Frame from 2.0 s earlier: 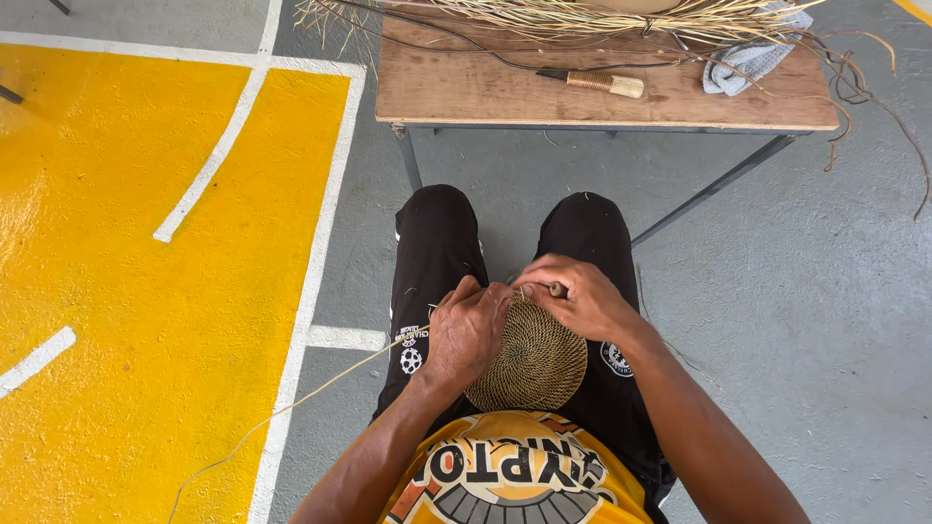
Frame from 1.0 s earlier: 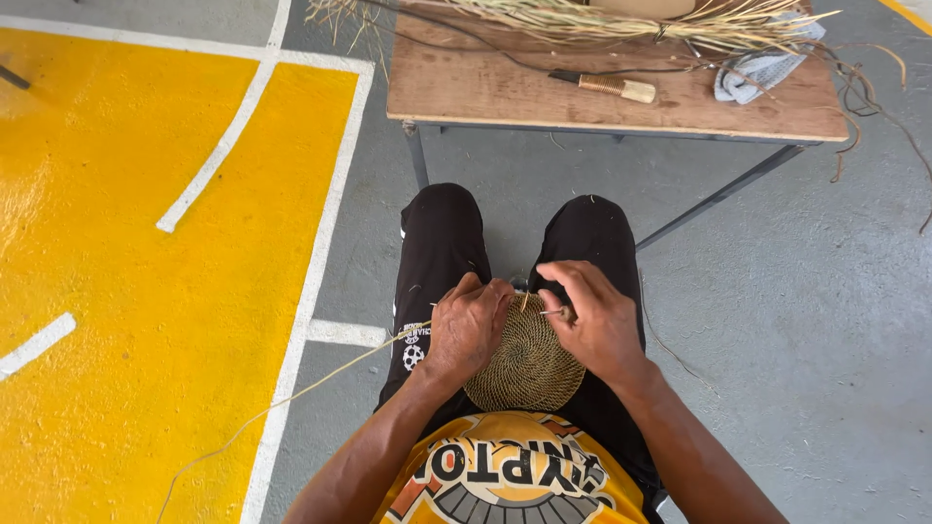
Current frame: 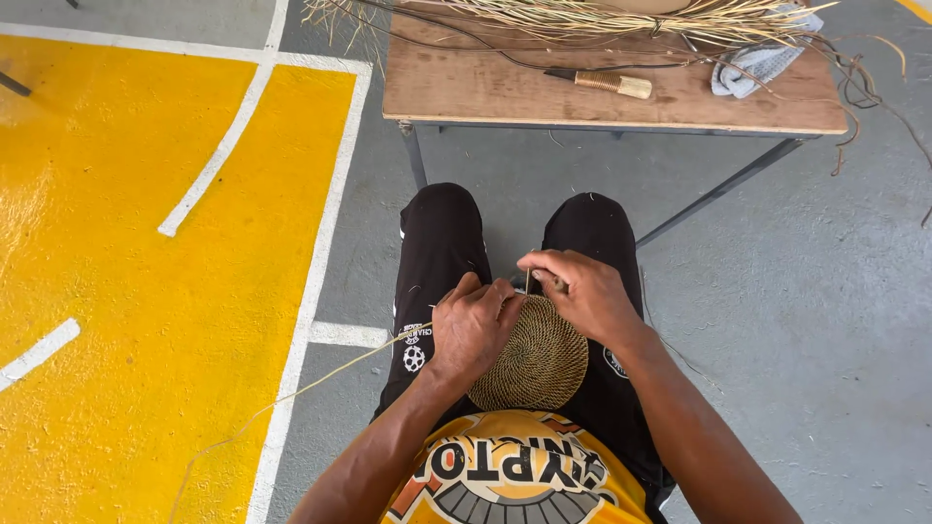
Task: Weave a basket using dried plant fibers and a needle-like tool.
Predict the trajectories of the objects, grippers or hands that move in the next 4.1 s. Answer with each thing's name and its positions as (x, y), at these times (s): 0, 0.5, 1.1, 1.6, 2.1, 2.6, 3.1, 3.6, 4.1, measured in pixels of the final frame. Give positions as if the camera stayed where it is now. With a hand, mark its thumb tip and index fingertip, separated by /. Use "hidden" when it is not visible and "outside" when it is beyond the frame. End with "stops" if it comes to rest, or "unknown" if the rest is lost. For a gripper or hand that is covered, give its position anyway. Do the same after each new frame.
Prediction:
blue-handled awl: (555, 282) (563, 283) (564, 280) (566, 277) (566, 277) (572, 303) (528, 355) (549, 316) (558, 274)
left hand: (520, 299)/(506, 299) (511, 298)/(506, 295) (509, 299)/(507, 293) (508, 298)/(507, 293) (509, 300)/(516, 274) (512, 297)/(524, 270) (510, 296)/(520, 270) (515, 292)/(507, 293) (521, 298)/(511, 291)
right hand: (533, 278)/(525, 261) (531, 278)/(522, 266) (531, 277)/(524, 267) (535, 277)/(526, 269) (532, 283)/(525, 276) (540, 289)/(541, 277) (530, 336)/(536, 334) (529, 300)/(532, 295) (525, 276)/(527, 254)

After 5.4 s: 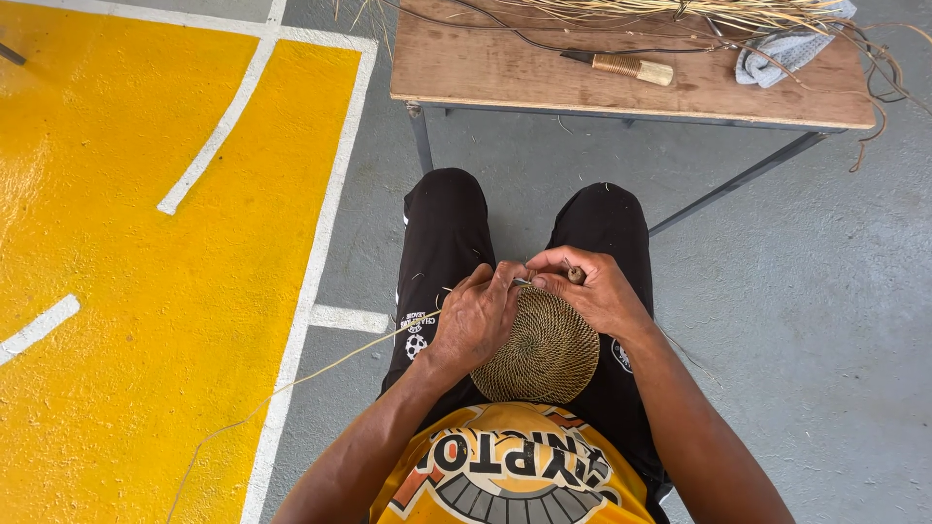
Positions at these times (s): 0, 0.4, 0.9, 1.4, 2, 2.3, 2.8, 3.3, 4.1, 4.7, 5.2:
round woven basket: (534, 345) (533, 344) (533, 345) (528, 343) (522, 336) (522, 343) (532, 345) (531, 346) (538, 352) (513, 323) (507, 343)
blue-handled awl: (575, 274) (577, 272) (568, 271) (557, 304) (562, 313) (534, 314) (543, 277) (557, 287) (556, 274) (609, 252) (509, 355)
long pale core fiber: (299, 381) (298, 381) (299, 385) (295, 387) (298, 381) (285, 370) (285, 368) (288, 377) (302, 384) (285, 356) (284, 340)
left hand: (515, 289)/(517, 271) (514, 290)/(516, 274) (513, 292)/(522, 260) (507, 291)/(517, 272) (502, 279)/(506, 255) (508, 281)/(504, 277) (522, 289)/(510, 286) (519, 289)/(506, 277) (521, 293)/(517, 286) (493, 264)/(487, 264) (501, 281)/(497, 279)
right hand: (536, 283)/(531, 270) (537, 282)/(531, 270) (531, 281)/(526, 275) (527, 289)/(535, 280) (535, 302)/(539, 292) (525, 297)/(527, 290) (529, 281)/(529, 269) (526, 293)/(529, 284) (529, 284)/(530, 281) (592, 260)/(594, 233) (510, 323)/(503, 321)

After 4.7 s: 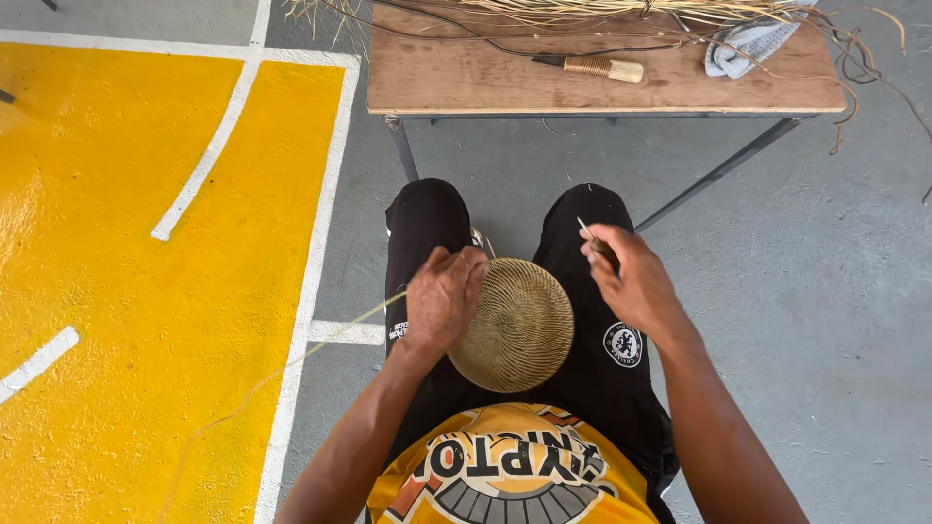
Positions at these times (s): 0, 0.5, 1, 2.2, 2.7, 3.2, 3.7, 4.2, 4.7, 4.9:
round woven basket: (510, 325) (503, 345) (503, 346) (505, 350) (513, 350) stops
blue-handled awl: (601, 249) (508, 357) (506, 355) (498, 347) (504, 344) (499, 334) stops
wooden-handled knife: (591, 65) (591, 65) (591, 65) (591, 65) (591, 65) (574, 60) (585, 81) outside outside (548, 9)
long pale core fiber: (284, 368) (282, 352) (287, 378) (288, 367) (293, 359) (297, 353) (297, 344) (288, 340) (281, 329) (281, 329)
left hand: (487, 266)/(480, 267) (495, 283)/(490, 281) (496, 285)/(493, 281) (496, 291)/(497, 287) (500, 284)/(500, 284) (498, 278)/(497, 278) (495, 276)/(495, 279) (499, 276)/(501, 276) (475, 225)/(469, 224) (473, 98)/(477, 102)
right hand: (586, 258)/(585, 231) (506, 324)/(500, 323) (504, 321)/(502, 321) (501, 311)/(498, 316) (514, 299)/(506, 319) (582, 95)/(584, 68) (594, 103)/(602, 89) outside outside (523, 33)/(523, 27)

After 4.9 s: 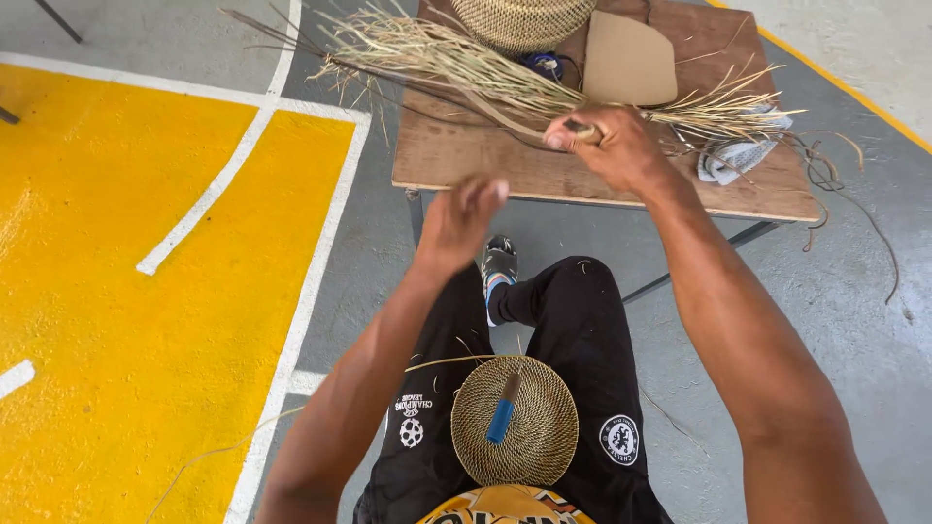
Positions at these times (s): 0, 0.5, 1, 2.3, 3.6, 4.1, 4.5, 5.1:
wooden-handled knife: (582, 131) (639, 104) (647, 94) (602, 355) (599, 355) (579, 372) (596, 371) (603, 370)
thin pale weaving fiber: hidden (444, 96) (213, 162) (534, 327) (549, 352) (556, 367) (559, 381) (558, 384)
left hand: (500, 192)/(501, 193) (395, 78)/(405, 95) (253, 156)/(281, 170) (534, 334)/(531, 337) (537, 367)/(539, 360) (545, 367)/(548, 381) (550, 382)/(551, 398) (546, 386)/(550, 401)
right hand: (550, 137)/(549, 129) (610, 114)/(615, 116) (622, 106)/(621, 106) (599, 352)/(582, 342) (595, 347)/(594, 334) (573, 371)/(574, 343) (589, 368)/(592, 350) (598, 367)/(598, 349)

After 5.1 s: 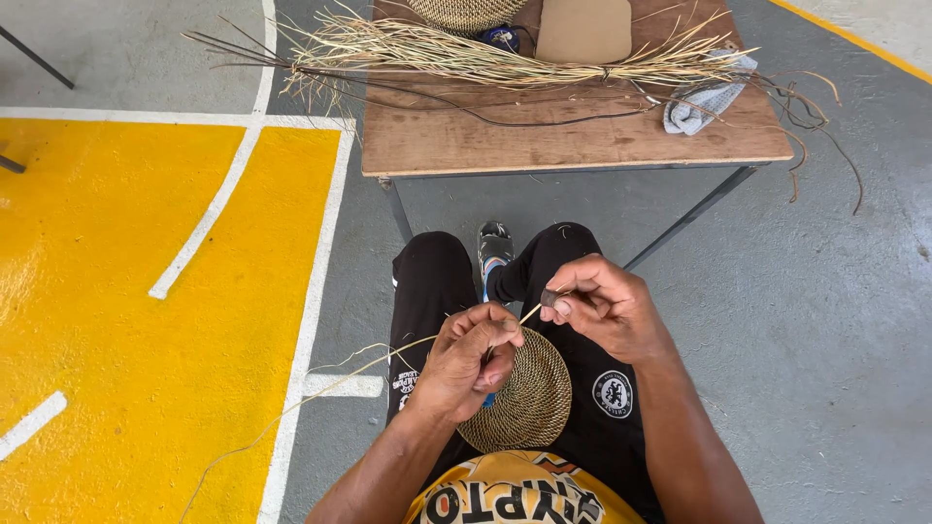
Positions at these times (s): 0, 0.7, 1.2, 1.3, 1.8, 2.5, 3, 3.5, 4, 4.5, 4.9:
blue-handled awl: (489, 397) (489, 397) (489, 397) (489, 397) (489, 397) (489, 397) (489, 397) (498, 392) (494, 387) (531, 213) (550, 119)
wooden-handled knife: (556, 301) (600, 287) (524, 315) (531, 322) (621, 193) (553, 117) stops
thin pale weaving fiber: (520, 323) (491, 315) (493, 302) (497, 306) (458, 311) (468, 301) (469, 222) (427, 241) (422, 412) (410, 454) (447, 212)
left hand: (507, 325)/(513, 339) (480, 321)/(485, 336) (500, 310)/(504, 317) (501, 315)/(504, 320) (455, 323)/(455, 331) (458, 307)/(459, 310) (483, 311)/(477, 298) (496, 326)/(494, 319) stops
right hand: (558, 304)/(555, 286) (593, 289)/(585, 278) (523, 306)/(520, 298) (525, 304)/(520, 302) (612, 161)/(615, 151) (521, 166)/(511, 159) (576, 270)/(567, 272) (516, 360)/(508, 360) (519, 407)/(501, 400) (531, 407)/(508, 406) (587, 99)/(569, 106)

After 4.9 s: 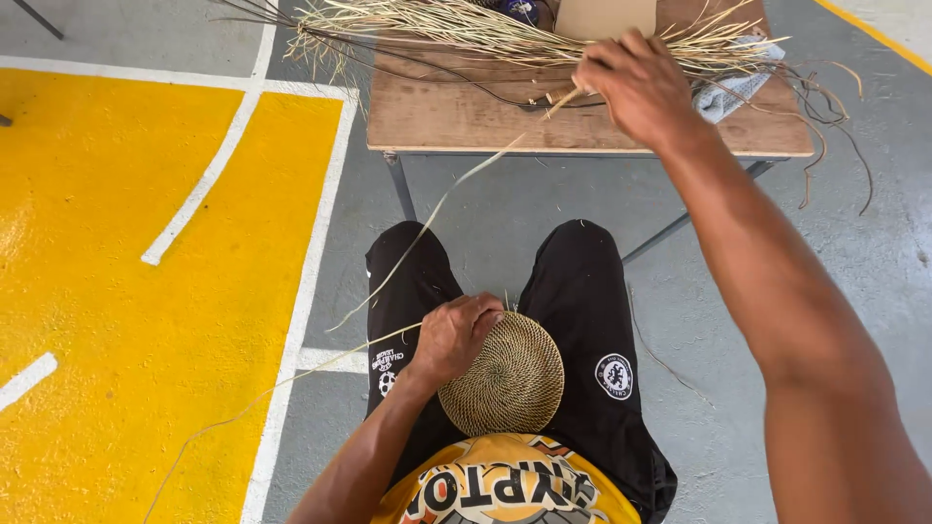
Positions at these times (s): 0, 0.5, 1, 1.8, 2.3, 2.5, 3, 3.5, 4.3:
blue-handled awl: (565, 99) (578, 75) (592, 84) stops
thin pale weaving fiber: (449, 192) (449, 175) (488, 184) (492, 193) (490, 207) (485, 217) (496, 326) (582, 453) (612, 256)
long pale core fiber: (284, 381) (287, 383) (278, 382) (282, 396) (279, 392) (279, 398) (270, 411) stops
left hand: (497, 312)/(494, 310) (499, 316)/(497, 312) (491, 315)/(488, 310) (492, 327)/(491, 319) (494, 326)/(493, 316) (490, 325)/(495, 309) (479, 318)/(484, 300) (486, 323)/(489, 307) (493, 324)/(496, 309)
right hand: (600, 81)/(581, 88) (587, 69)/(586, 75) (541, 267)/(537, 265) (527, 291)/(522, 290) (519, 305)/(510, 312) (517, 308)/(516, 305) (532, 382)/(526, 384) (659, 317)/(643, 301) (516, 295)/(509, 295)

